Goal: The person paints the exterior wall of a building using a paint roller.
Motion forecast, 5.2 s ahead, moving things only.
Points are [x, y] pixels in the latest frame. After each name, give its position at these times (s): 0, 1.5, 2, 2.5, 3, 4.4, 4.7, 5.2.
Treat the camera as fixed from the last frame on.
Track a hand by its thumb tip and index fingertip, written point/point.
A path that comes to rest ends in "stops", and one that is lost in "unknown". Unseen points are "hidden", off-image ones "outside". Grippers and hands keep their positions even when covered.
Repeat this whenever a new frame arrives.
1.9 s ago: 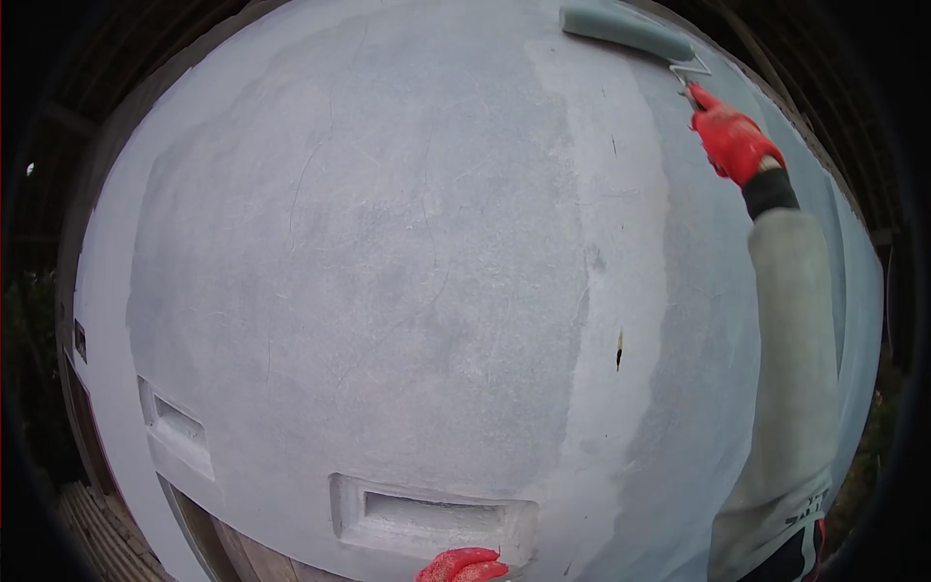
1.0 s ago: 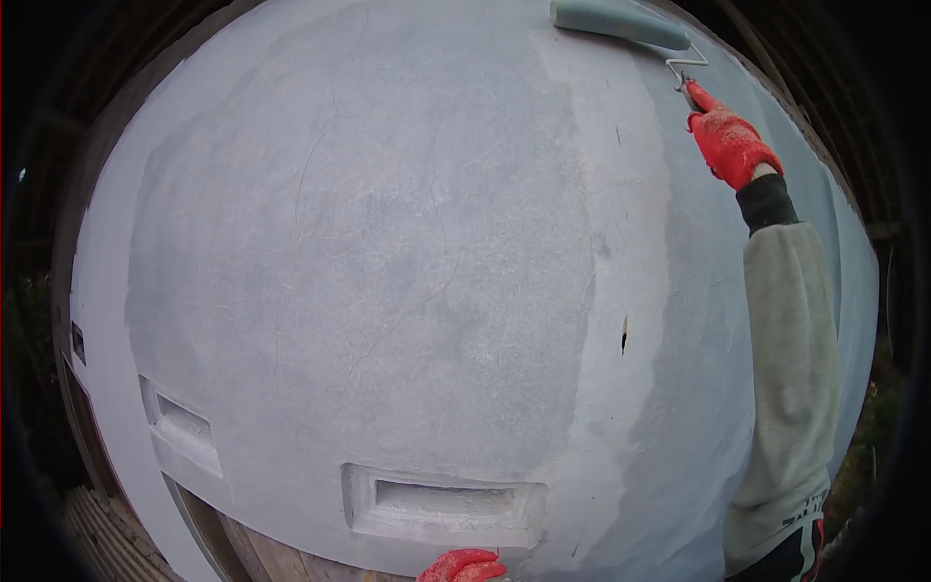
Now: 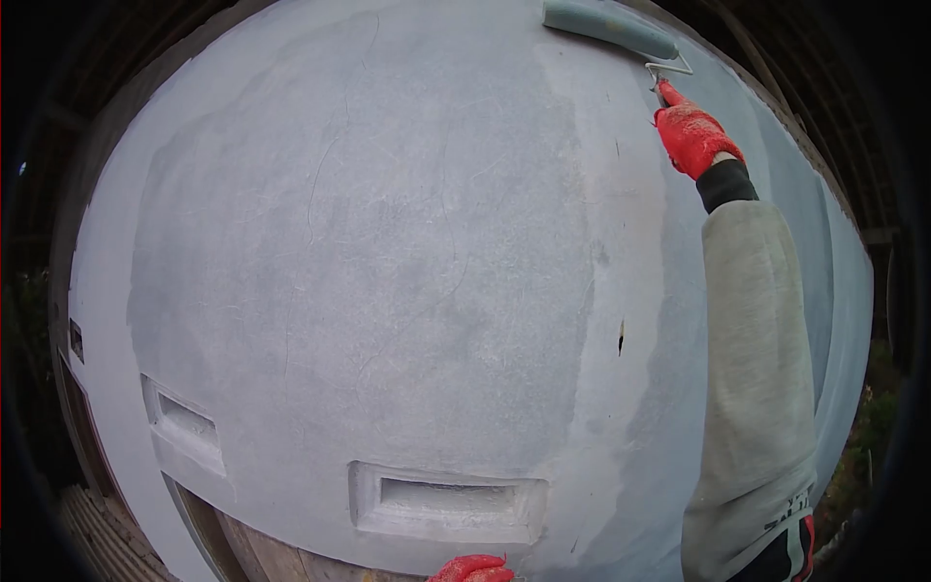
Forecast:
grey paint roller: [623, 35] [600, 17] [597, 21] [633, 2] [634, 15] [377, 25] [378, 28] [410, 46]
left hand: outside/[511, 573] [480, 508]/[479, 492] [484, 507]/[485, 492] [497, 510]/[498, 494] [510, 504]/[508, 486] [316, 485]/[306, 450] [324, 225]/[320, 213] [385, 188]/[403, 176]
right hand: [664, 112]/[664, 96] [655, 89]/[654, 86] [659, 98]/[656, 77] [651, 50]/[652, 43] [662, 64]/[661, 54] [413, 77]/[417, 77] [397, 90]/[391, 116] [378, 133]/[389, 130]

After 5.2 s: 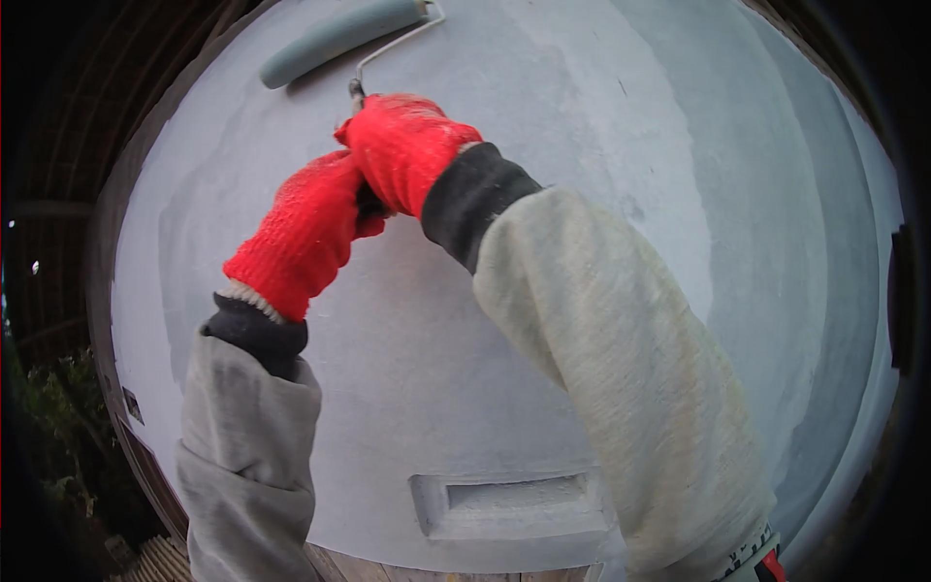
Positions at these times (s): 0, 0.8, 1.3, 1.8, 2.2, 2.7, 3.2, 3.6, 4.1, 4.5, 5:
grey paint roller: [352, 41] [289, 21] outside outside outside outside outside outside outside outside [321, 9]
left hand: [371, 197]/[389, 178] [307, 108]/[289, 91] [355, 23]/[357, 21] [366, 14]/[362, 12] outside [374, 9]/[368, 9] [337, 16]/[334, 17] [352, 17]/[348, 15] [339, 47]/[329, 43] [306, 31]/[303, 30] [300, 66]/[295, 60]
right hand: [352, 140]/[365, 133] [663, 443]/[650, 427] [667, 415]/[661, 404] [670, 414]/[664, 406] [670, 418]/[664, 411] [676, 418]/[669, 412] [675, 415]/[668, 410] [672, 420]/[667, 414] stops

